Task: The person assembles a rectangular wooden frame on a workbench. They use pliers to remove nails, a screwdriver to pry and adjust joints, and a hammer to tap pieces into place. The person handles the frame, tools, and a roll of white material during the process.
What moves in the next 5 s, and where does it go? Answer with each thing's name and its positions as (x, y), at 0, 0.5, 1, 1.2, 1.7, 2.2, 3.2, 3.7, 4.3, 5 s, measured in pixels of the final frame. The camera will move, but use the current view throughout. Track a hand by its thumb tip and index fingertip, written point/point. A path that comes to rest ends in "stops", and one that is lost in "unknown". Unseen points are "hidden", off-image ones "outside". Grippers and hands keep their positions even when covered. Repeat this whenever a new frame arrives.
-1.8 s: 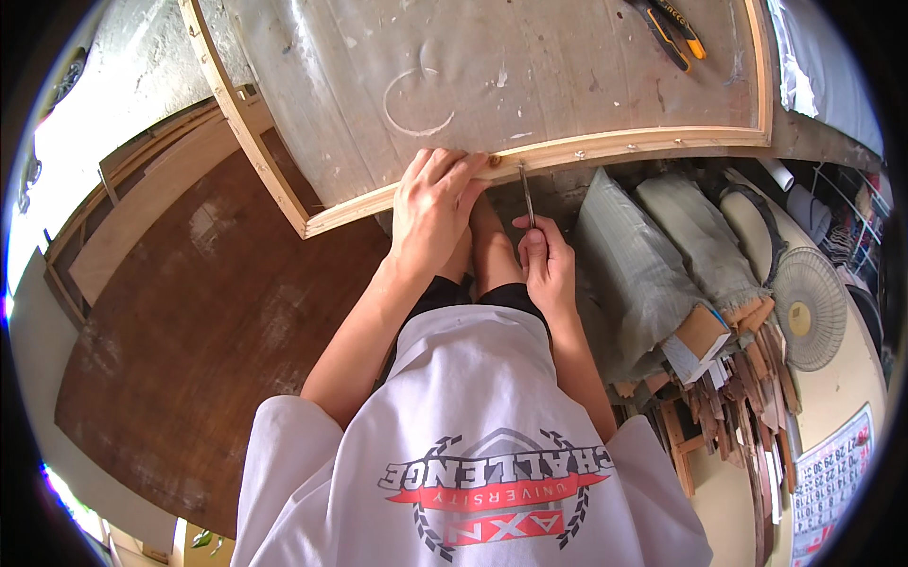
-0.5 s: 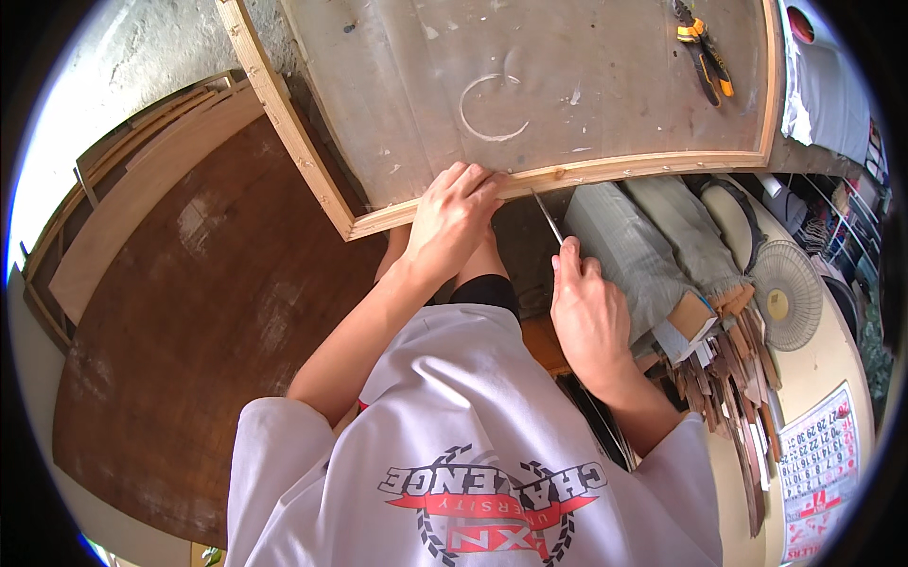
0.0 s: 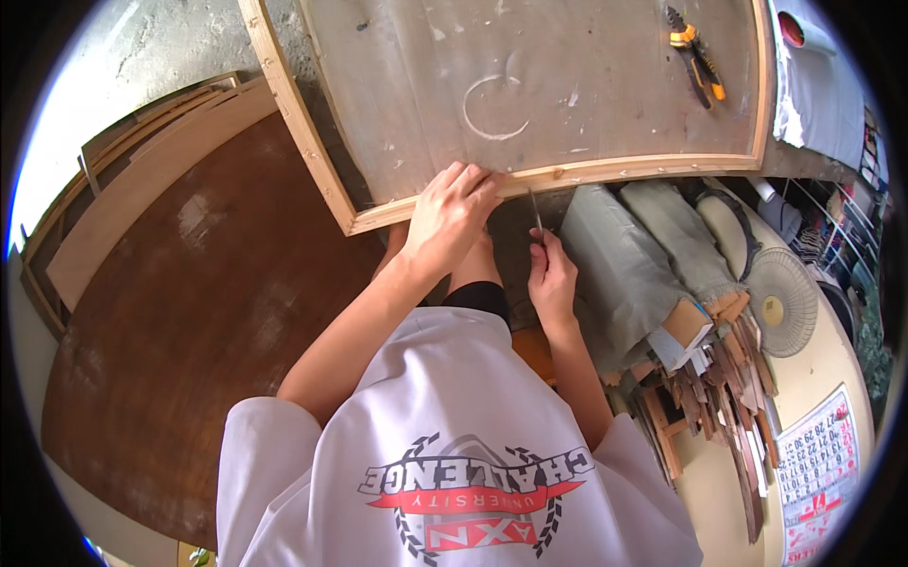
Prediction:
orange-handled screwdriver: (541, 234) (536, 218) (532, 234) (528, 259) (509, 262) (510, 270) (499, 263) (483, 266) (451, 270) (441, 269)
left hand: (492, 204)/(504, 176) (492, 200)/(502, 174) (485, 207)/(483, 174) (458, 217)/(458, 190) (457, 213)/(461, 188) (457, 215)/(463, 191) (441, 217)/(436, 181) (336, 202)/(315, 187) (391, 213)/(372, 195) (365, 172)/(361, 164)
right hand: (538, 240)/(537, 229) (529, 224)/(531, 219) (523, 241)/(524, 232) (515, 272)/(519, 259) (503, 271)/(505, 264) (523, 260)/(493, 272) (489, 275)/(493, 260) (473, 280)/(478, 265) (439, 285)/(447, 266) (430, 280)/(436, 268)

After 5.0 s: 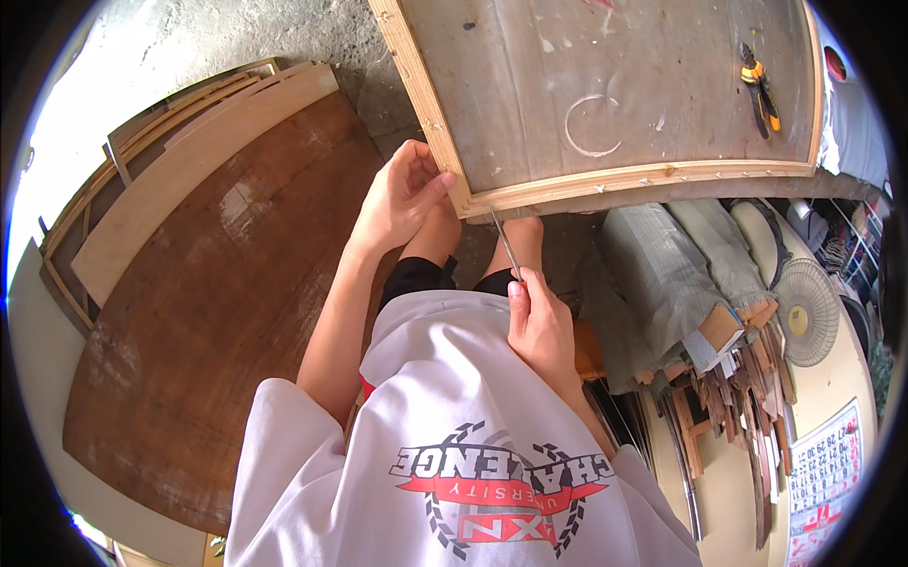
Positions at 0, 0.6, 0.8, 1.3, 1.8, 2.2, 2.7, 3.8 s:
rectangular wooden frame: (603, 68) (603, 66) (604, 64) (599, 69) (600, 70) (600, 70) (599, 69) (560, 28)
orange-handled screwdriver: (516, 272) (507, 277) (500, 260) (495, 266) (495, 248) (492, 243) (487, 228) (652, 47)
left hand: (451, 173)/(445, 164) (457, 179)/(448, 163) (456, 179)/(448, 163) (451, 174)/(445, 156) (449, 170)/(447, 157) (450, 169)/(449, 155) (449, 170)/(447, 160) (354, 200)/(369, 195)
right hand: (514, 284)/(518, 272) (513, 281)/(491, 294) (501, 267)/(497, 261) (500, 272)/(480, 281) (493, 258)/(491, 247) (486, 252)/(484, 243) (481, 238)/(483, 227) (773, 113)/(784, 82)

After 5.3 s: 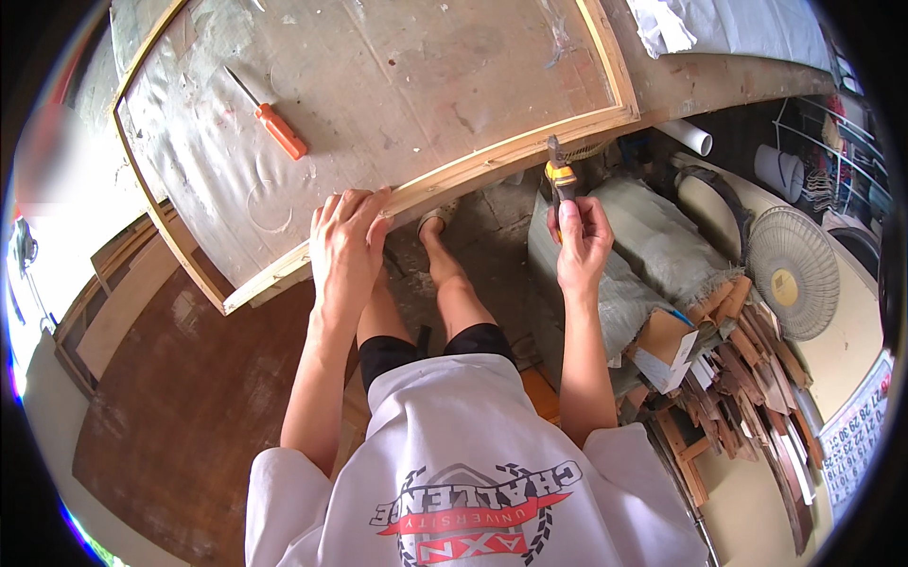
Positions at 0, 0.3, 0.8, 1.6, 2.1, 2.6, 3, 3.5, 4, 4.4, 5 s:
rectangular wooden frame: (355, 92) (346, 111) (346, 111) (339, 121) (331, 122) (306, 90) (300, 63) (316, 60) (316, 60) (316, 60) (324, 91)
yellow and black pliers: (562, 181) (495, 293) (547, 211) (539, 197) (486, 249) (496, 220) (504, 205) (452, 284) (439, 285) (481, 273) (522, 268)
left hand: (383, 219)/(383, 186) (423, 244)/(450, 266) (433, 232)/(442, 267) (382, 212)/(416, 242) (402, 233)/(420, 259) (385, 217)/(419, 250) (393, 201)/(427, 233) (393, 240)/(417, 269) (407, 229)/(422, 245) (393, 257)/(401, 268) (425, 221)/(424, 193)
right hand: (558, 203)/(564, 219) (502, 311)/(528, 305) (532, 238)/(555, 244) (531, 213)/(536, 234) (472, 271)/(495, 270) (482, 246)/(504, 251) (499, 222)/(518, 237) (452, 304)/(470, 301) (442, 315)/(467, 308) (476, 294)/(499, 294) (513, 291)/(532, 294)

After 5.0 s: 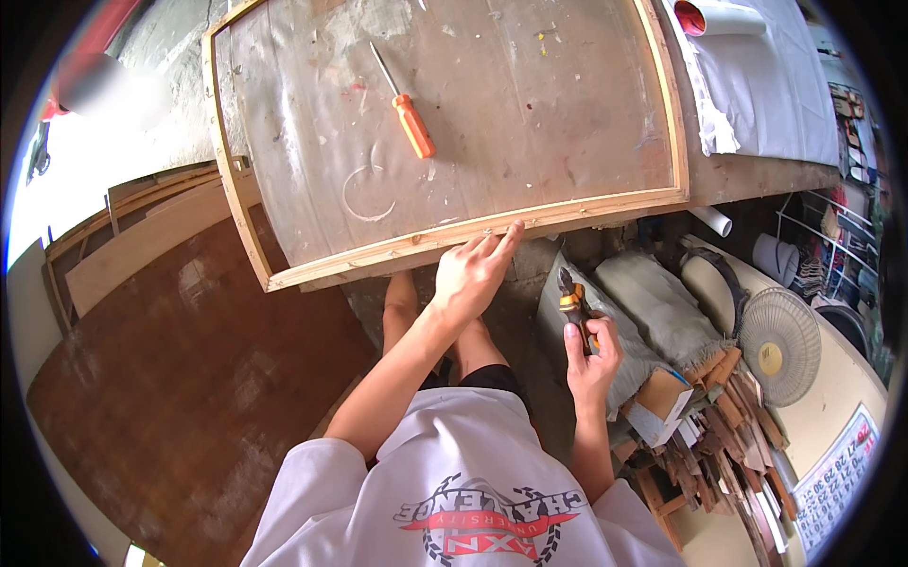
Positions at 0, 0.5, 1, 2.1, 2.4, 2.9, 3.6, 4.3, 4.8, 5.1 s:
rectangular wooden frame: (443, 106) (441, 108) (436, 112) (415, 106) (415, 106) (406, 113) (396, 114) (395, 114) stops
yellow and black pliers: (575, 308) (517, 275) (508, 272) (472, 308) (474, 283) (479, 278) (434, 294) (434, 291) (396, 311) (391, 299)
left hand: (503, 250)/(513, 225) (464, 306)/(465, 316) (454, 242)/(468, 280) (427, 276)/(429, 301) (421, 271)/(419, 309) (418, 252)/(420, 295) (374, 280)/(378, 314) (356, 265)/(370, 304) (354, 286)/(356, 317) (350, 272)/(357, 311)
right hand: (568, 325)/(583, 330) (514, 298)/(534, 300) (502, 292)/(520, 300) (470, 330)/(490, 329) (469, 304)/(487, 310) (478, 295)/(490, 309) (425, 315)/(444, 319) (443, 305)/(440, 319) (393, 331)/(411, 337) (386, 319)/(402, 328)

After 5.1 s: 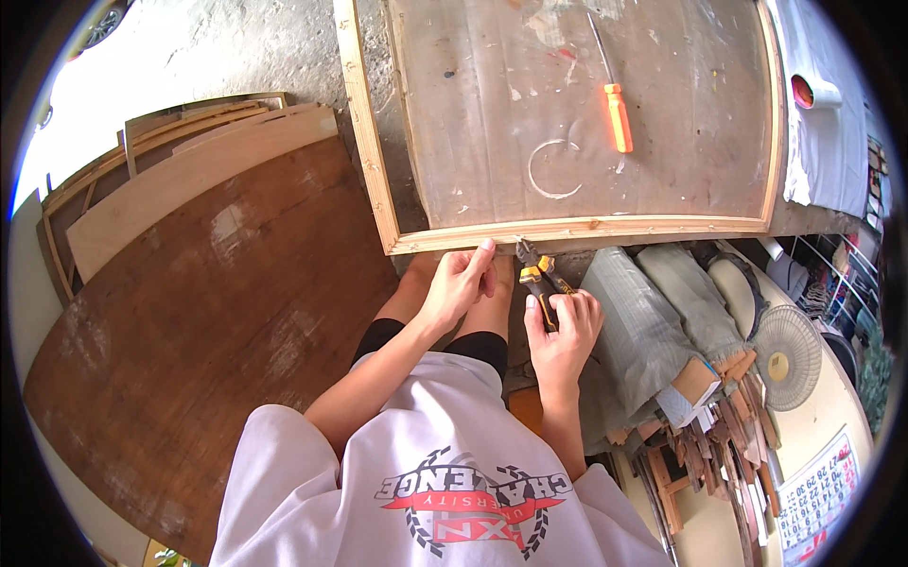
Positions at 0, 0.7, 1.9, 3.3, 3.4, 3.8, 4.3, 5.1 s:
rectangular wooden frame: (567, 88) (563, 89) (569, 88) (596, 59) stops
yellow and black pliers: (539, 278) (506, 309) (450, 272) (465, 292) (464, 320) (549, 401) (614, 431) (659, 387)
left hand: (490, 243)/(488, 284) (465, 255)/(480, 295) (394, 227)/(400, 239) (350, 222)/(370, 244) (341, 236)/(371, 270) (524, 332)/(502, 356) (624, 361)/(615, 367) (575, 269)/(571, 265)
right hand: (532, 299)/(550, 309) (507, 331)/(527, 331) (454, 296)/(475, 299) (465, 315)/(486, 324) (467, 348)/(490, 348) (521, 408)/(541, 410) (607, 430)/(596, 433) (654, 387)/(645, 391)

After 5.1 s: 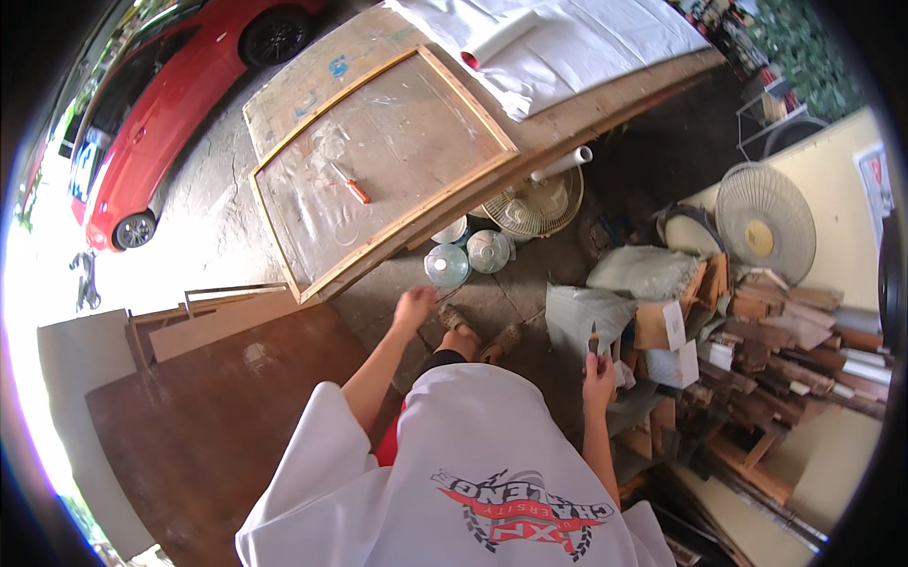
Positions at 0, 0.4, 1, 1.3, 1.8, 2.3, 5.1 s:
orange-handled screwdriver: (350, 184) (350, 184) (506, 156) (569, 151) (565, 82) (562, 74) hidden
yellow and black pliers: (593, 349) (557, 243) (542, 144) (567, 114) (558, 68) (555, 66) hidden
left hand: (429, 289)/(434, 291) (362, 210)/(355, 215) (511, 181)/(507, 182) (563, 157)/(550, 152) (449, 372)/(450, 381) (523, 404)/(531, 403) outside
right hand: (592, 353)/(590, 364) (557, 254)/(560, 261) (537, 158)/(543, 162) (555, 124)/(566, 114) (551, 76)/(566, 65) (523, 81)/(532, 69) unknown

